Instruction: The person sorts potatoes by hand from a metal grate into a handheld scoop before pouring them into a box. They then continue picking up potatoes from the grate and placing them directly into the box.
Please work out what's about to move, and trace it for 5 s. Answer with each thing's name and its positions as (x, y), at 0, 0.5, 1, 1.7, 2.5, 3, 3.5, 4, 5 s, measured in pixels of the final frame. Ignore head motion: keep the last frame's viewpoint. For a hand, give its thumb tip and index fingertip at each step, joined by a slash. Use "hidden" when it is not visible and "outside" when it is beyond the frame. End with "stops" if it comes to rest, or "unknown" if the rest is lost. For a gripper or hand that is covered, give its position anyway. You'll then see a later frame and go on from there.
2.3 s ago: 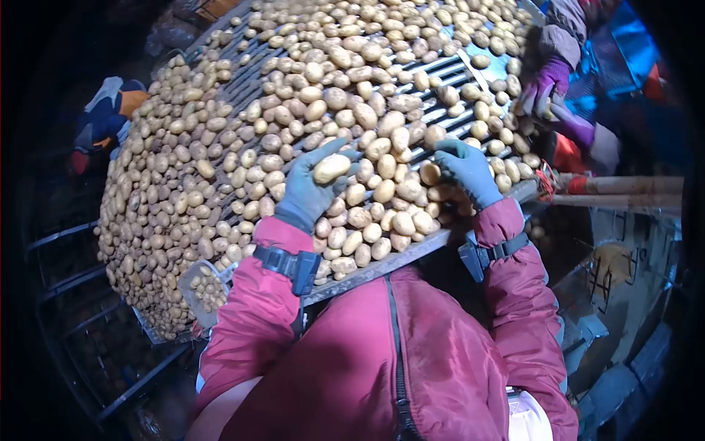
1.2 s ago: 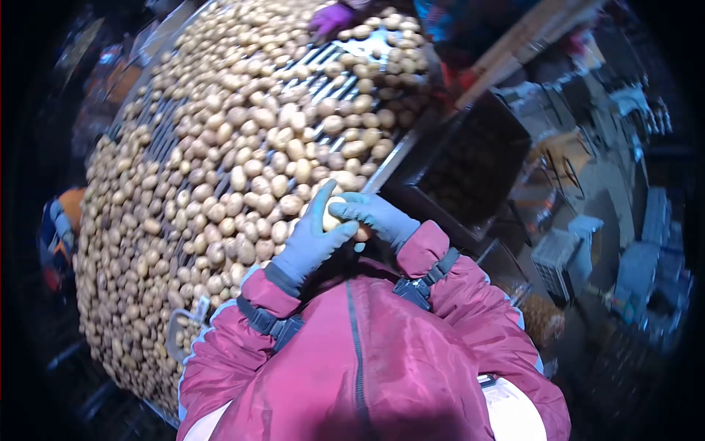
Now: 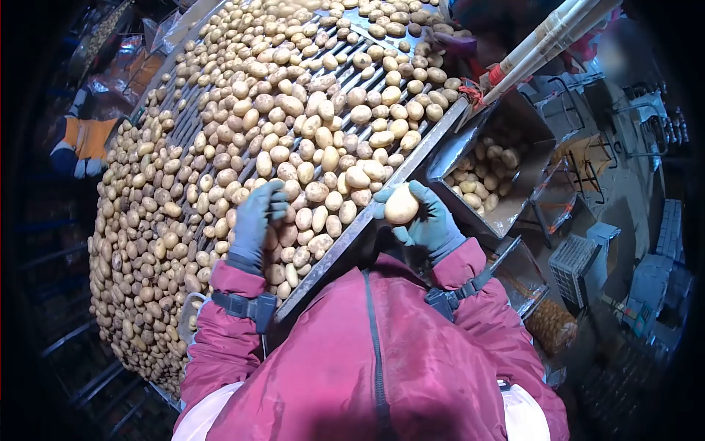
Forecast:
pale yellow potato: (401, 205) (467, 188) (461, 178) hidden hidden hidden hidden hidden hidden
brownish potato: hidden hidden hidden hidden (284, 103) (331, 112) (350, 147) hidden hidden
pale yellow potato: hidden hidden hidden hidden (262, 171) (268, 160) (320, 134) hidden hidden
left hand: (269, 188)/(281, 185) (251, 211)/(233, 202) (281, 182)/(264, 161) (281, 177)/(264, 162) (252, 192)/(242, 182) (283, 164)/(262, 150) (308, 165)/(297, 144) (212, 236)/(204, 235) (254, 245)/(247, 226)
right hand: (414, 182)/(383, 191) (478, 175)/(458, 176) (456, 186)/(453, 169) (541, 222)/(536, 219) (280, 117)/(278, 96) (326, 92)/(315, 104) (331, 139)/(322, 134) (498, 150)/(489, 153) (293, 192)/(289, 190)

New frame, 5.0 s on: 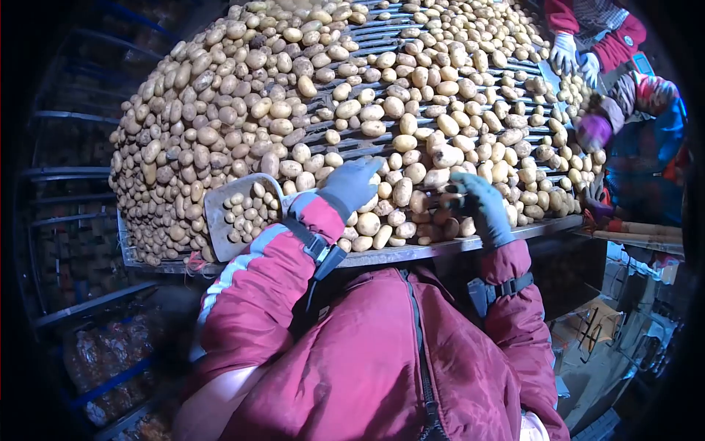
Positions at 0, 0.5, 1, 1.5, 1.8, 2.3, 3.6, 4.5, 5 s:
brownish potato: hidden (410, 234) (459, 255) (531, 307) (498, 326) hidden hidden hidden hidden
left hand: (373, 186)/(377, 165) (375, 191)/(376, 157) (438, 195)/(438, 172) (443, 193)/(447, 166) (442, 193)/(448, 165) (439, 192)/(444, 165) (430, 192)/(429, 170) (482, 84)/(475, 63) (465, 93)/(452, 74)
right hand: (465, 183)/(455, 175) (415, 227)/(407, 222) (466, 233)/(450, 243) (537, 306)/(532, 293) (507, 327)/(502, 320) (569, 321)/(569, 315) (567, 269)/(562, 266) (523, 122)/(502, 125) (511, 90)/(505, 82)

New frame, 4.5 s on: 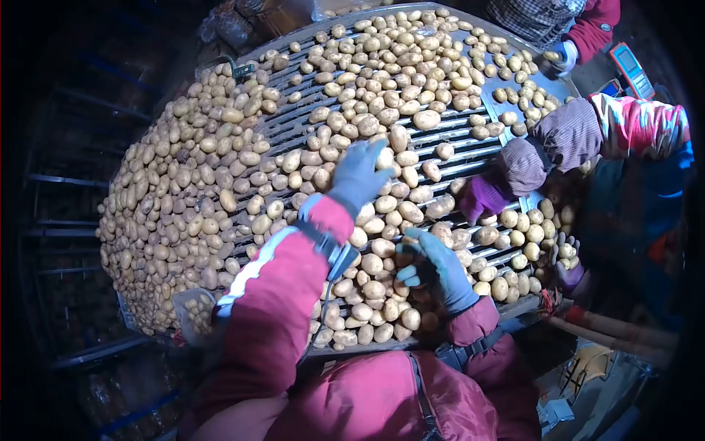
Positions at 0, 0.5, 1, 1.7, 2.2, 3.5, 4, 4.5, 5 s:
pale oval potato: hidden hidden hidden (446, 262) (422, 306) hidden hidden hidden hidden
blemished tan potato: hidden hidden (422, 118) (417, 243) (406, 285) hidden hidden hidden hidden
large oval potato: hidden hidden hidden hidden hidden (415, 240) (378, 327) (389, 356) (418, 386)
round pinkish potato: hidden hidden hidden hidden hidden (351, 274) (348, 268) (384, 332) hidden
left hand: (391, 175)/(383, 146) (375, 187)/(363, 161) (365, 212)/(356, 182) (325, 166)/(320, 150) (361, 216)/(353, 201) (352, 284)/(351, 265) (333, 254)/(352, 256) (343, 322)/(359, 312) (335, 313)/(347, 303)
right hand: (423, 237)/(406, 235) (428, 175)/(422, 164) (425, 128)/(422, 108) (444, 227)/(425, 235) (419, 261)/(393, 273) (412, 238)/(406, 227) (372, 308)/(361, 299) (402, 330)/(383, 323) (431, 374)/(414, 365)

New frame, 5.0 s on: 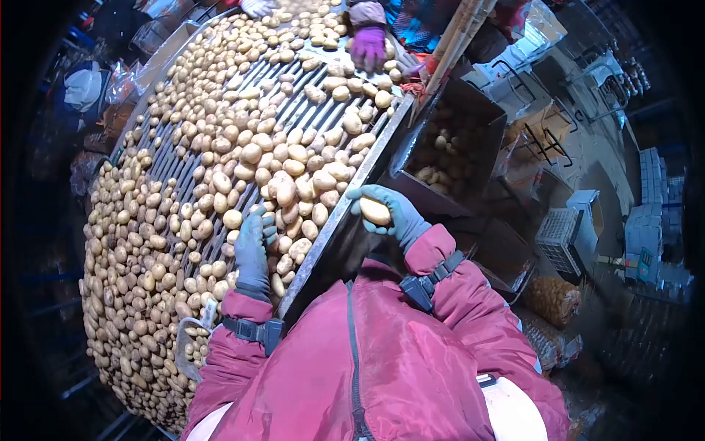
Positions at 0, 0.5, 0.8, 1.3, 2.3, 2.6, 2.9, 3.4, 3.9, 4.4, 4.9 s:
grey metal scoop: (192, 348) (192, 348) (192, 348) (192, 348) (243, 283) (392, 206) (542, 169) (540, 106) (535, 178) (250, 298) (219, 404)
large oval potato: (374, 211) (430, 207) (433, 177) hidden hidden hidden hidden hidden hidden hidden hidden
left hand: (258, 216)/(265, 207) (280, 211)/(285, 205) (270, 218)/(274, 211) (259, 335)/(267, 329) (237, 312)/(238, 302) (320, 240)/(315, 224) (351, 198)/(340, 167) (356, 198)/(343, 166) (357, 197)/(344, 166) (265, 290)/(275, 272) (222, 412)/(217, 396)
right hand: (368, 188)/(350, 196) (432, 198)/(419, 196) (450, 173)/(439, 172) (305, 233)/(299, 237) (298, 317)/(316, 322) (419, 270)/(414, 279) (528, 207)/(519, 212) (524, 134)/(527, 135) (556, 219)/(548, 226) (341, 312)/(343, 306) (252, 384)/(250, 378)

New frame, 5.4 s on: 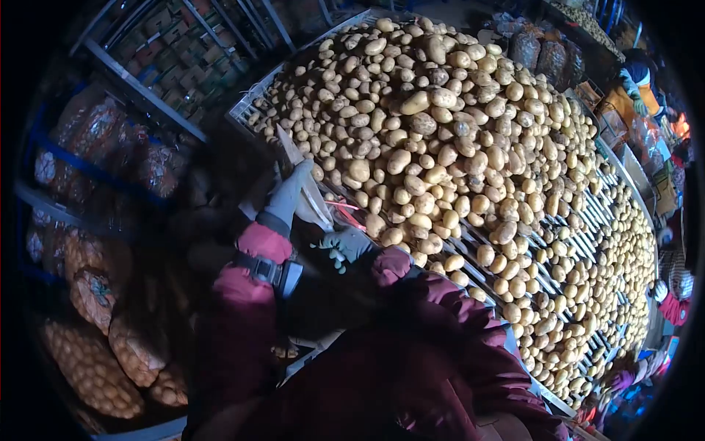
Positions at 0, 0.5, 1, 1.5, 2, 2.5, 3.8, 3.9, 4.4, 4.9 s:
grey metal scoop: (306, 185) (331, 181) (376, 199) (509, 211) (580, 253) (607, 286) (352, 153) (357, 150) (450, 164) (536, 209)
left hand: (305, 166)/(311, 161) (341, 161)/(347, 162) (386, 201)/(388, 201) (514, 213)/(507, 203) (583, 262)/(568, 231) (615, 299)/(609, 270) (355, 156)/(360, 157) (363, 153)/(368, 154) (455, 167)/(452, 157) (531, 214)/(530, 196)
right hand: (326, 235)/(323, 240) (342, 236)/(339, 243) (402, 262)/(403, 259) (508, 277)/(505, 267) (561, 303)/(558, 304) (560, 322)/(560, 321) (373, 208)/(376, 209) (377, 209)/(379, 211) (449, 222)/(450, 219) (523, 269)/(517, 271)

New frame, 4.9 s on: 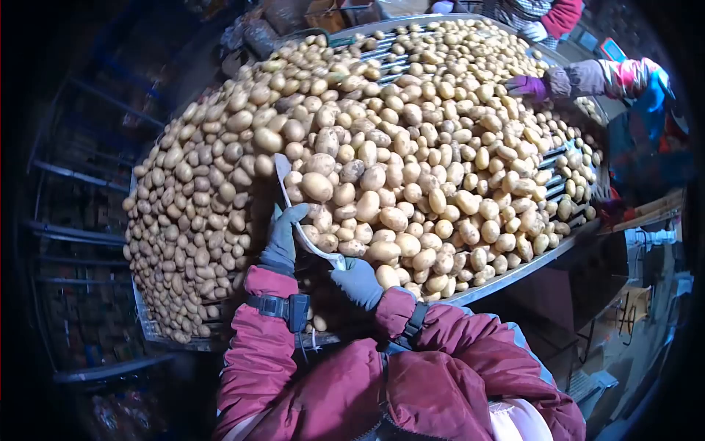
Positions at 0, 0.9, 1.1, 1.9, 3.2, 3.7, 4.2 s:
grey metal scoop: (293, 209) (456, 129) (475, 128) (209, 319) (190, 329) (198, 319) (197, 262)
left hand: (305, 208)/(297, 188) (484, 130)/(438, 102) (511, 131)/(458, 100) (211, 319)/(200, 314) (188, 332)/(184, 327) (200, 325)/(206, 317) (199, 265)/(198, 254)
right hand: (323, 278)/(327, 279) (459, 219)/(459, 224) (471, 218)/(468, 217) (272, 337)/(278, 332) (234, 335)/(235, 327) (237, 332)/(236, 325) (253, 296)/(256, 294)

